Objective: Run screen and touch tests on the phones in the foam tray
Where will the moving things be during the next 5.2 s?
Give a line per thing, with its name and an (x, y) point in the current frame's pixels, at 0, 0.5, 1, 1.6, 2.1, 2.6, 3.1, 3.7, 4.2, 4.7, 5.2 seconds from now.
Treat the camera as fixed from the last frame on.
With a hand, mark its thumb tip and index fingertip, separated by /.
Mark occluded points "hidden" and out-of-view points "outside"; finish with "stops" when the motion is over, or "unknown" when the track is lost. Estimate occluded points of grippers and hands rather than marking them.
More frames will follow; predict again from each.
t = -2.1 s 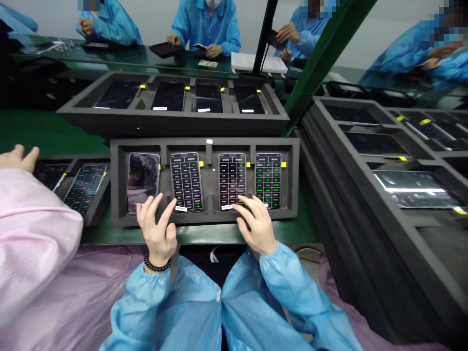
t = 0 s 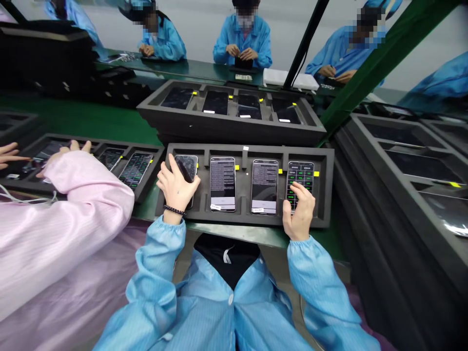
left hand: (196, 177)/(168, 156) (179, 185)/(169, 165) (177, 176)/(174, 169) (178, 177)/(178, 163) (183, 177)/(180, 161) (172, 174)/(173, 161) (185, 169)/(184, 157) (166, 169)/(165, 158) (175, 168)/(175, 164) (175, 178)/(174, 165) (176, 186)/(171, 168)
right hand: (287, 200)/(289, 186) (286, 200)/(289, 187) (286, 200)/(288, 187) (286, 199)/(288, 187) (286, 199)/(288, 188) (286, 200)/(289, 188) (285, 199)/(287, 188) (280, 198)/(280, 187) (193, 180)/(188, 172) (190, 187)/(186, 182) (186, 198)/(183, 192)

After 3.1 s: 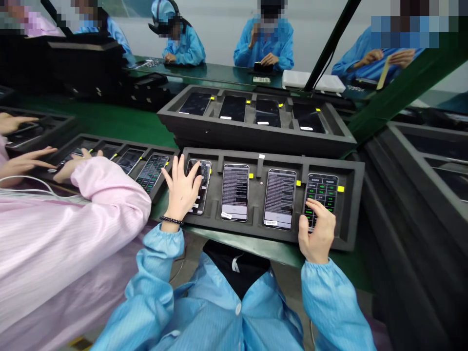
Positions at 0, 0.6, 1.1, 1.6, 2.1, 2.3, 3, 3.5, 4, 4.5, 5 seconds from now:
smartphone with white label: (197, 186) (197, 186) (197, 186) (197, 186) (197, 186) (197, 186) (197, 186) (197, 186) (197, 186) (202, 184) (258, 248)
left hand: (198, 176)/(197, 162) (180, 175)/(180, 163) (189, 173)/(189, 169) (188, 184)/(188, 170) (188, 192)/(185, 172) (186, 203)/(183, 178) (174, 180)/(175, 172) (189, 162)/(198, 159) (184, 159)/(190, 159) (199, 175)/(204, 166) (250, 217)/(282, 230)
right hand: (302, 215)/(305, 203) (297, 214)/(298, 202) (205, 188)/(201, 179) (202, 195)/(198, 188) (198, 205)/(195, 198) (198, 213)/(197, 209) (199, 201)/(198, 196) (207, 176)/(205, 170) (209, 168)/(205, 158) (249, 199)/(241, 182) (315, 244)/(306, 217)

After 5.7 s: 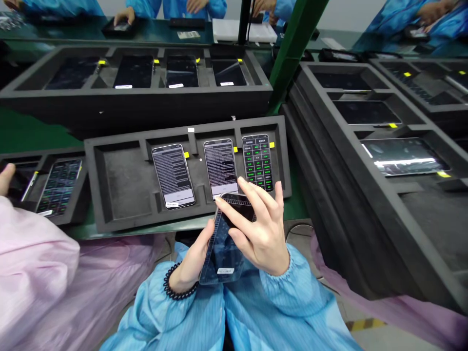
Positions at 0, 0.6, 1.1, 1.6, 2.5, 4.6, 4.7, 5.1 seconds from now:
smartphone with white label: (227, 239) (225, 242) (224, 244) (222, 245) hidden (216, 238) stops
left hand: (214, 219)/(235, 212) (212, 220)/(229, 206) (208, 224)/(220, 211) (208, 224)/(226, 209) unknown
right hand: (228, 229)/(216, 200) (237, 233)/(223, 204) (235, 250)/(214, 212) (235, 248)/(215, 213) (236, 245)/(217, 208) (202, 235)/(194, 197) (201, 234)/(192, 201) (203, 241)/(196, 209)

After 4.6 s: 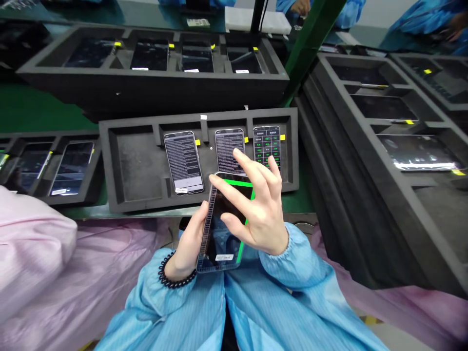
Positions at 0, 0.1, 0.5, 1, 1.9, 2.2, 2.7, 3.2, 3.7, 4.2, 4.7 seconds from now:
smartphone with white label: (227, 222) (226, 222) (225, 223) (221, 213) (215, 207) (214, 205) (200, 200) (217, 215) (215, 217) (211, 210) (218, 224)
right hand: (220, 213)/(210, 179) (218, 213)/(209, 183) (220, 219)/(212, 190) (211, 288)/(195, 252) (206, 304)/(188, 268) (205, 303)/(189, 271) (246, 279)/(226, 253) (238, 230)/(219, 197) (242, 217)/(228, 193) (200, 303)/(183, 273) (213, 213)/(206, 179)

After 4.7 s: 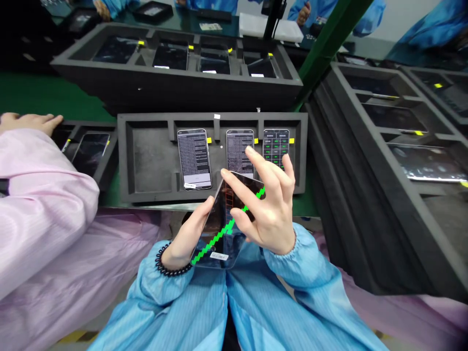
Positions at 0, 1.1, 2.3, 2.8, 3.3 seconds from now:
smartphone with white label: (227, 219) (217, 211) (216, 212) (217, 212) (217, 208)
left hand: (212, 197)/(229, 192) (199, 186)/(222, 180) (196, 188)/(213, 179) (198, 190)/(211, 176) (198, 187)/(220, 178)
right hand: (227, 206)/(222, 174) (262, 222)/(245, 189) (244, 216)/(235, 188) (247, 215)/(238, 187) (258, 229)/(250, 190)

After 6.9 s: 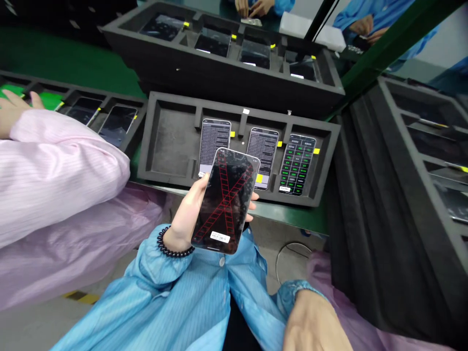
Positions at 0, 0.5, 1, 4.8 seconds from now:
smartphone with white label: (226, 200) (234, 217) stops
left hand: (213, 173)/(251, 183) (224, 187)/(255, 197) (221, 184)/(240, 186) (231, 185)/(265, 204)

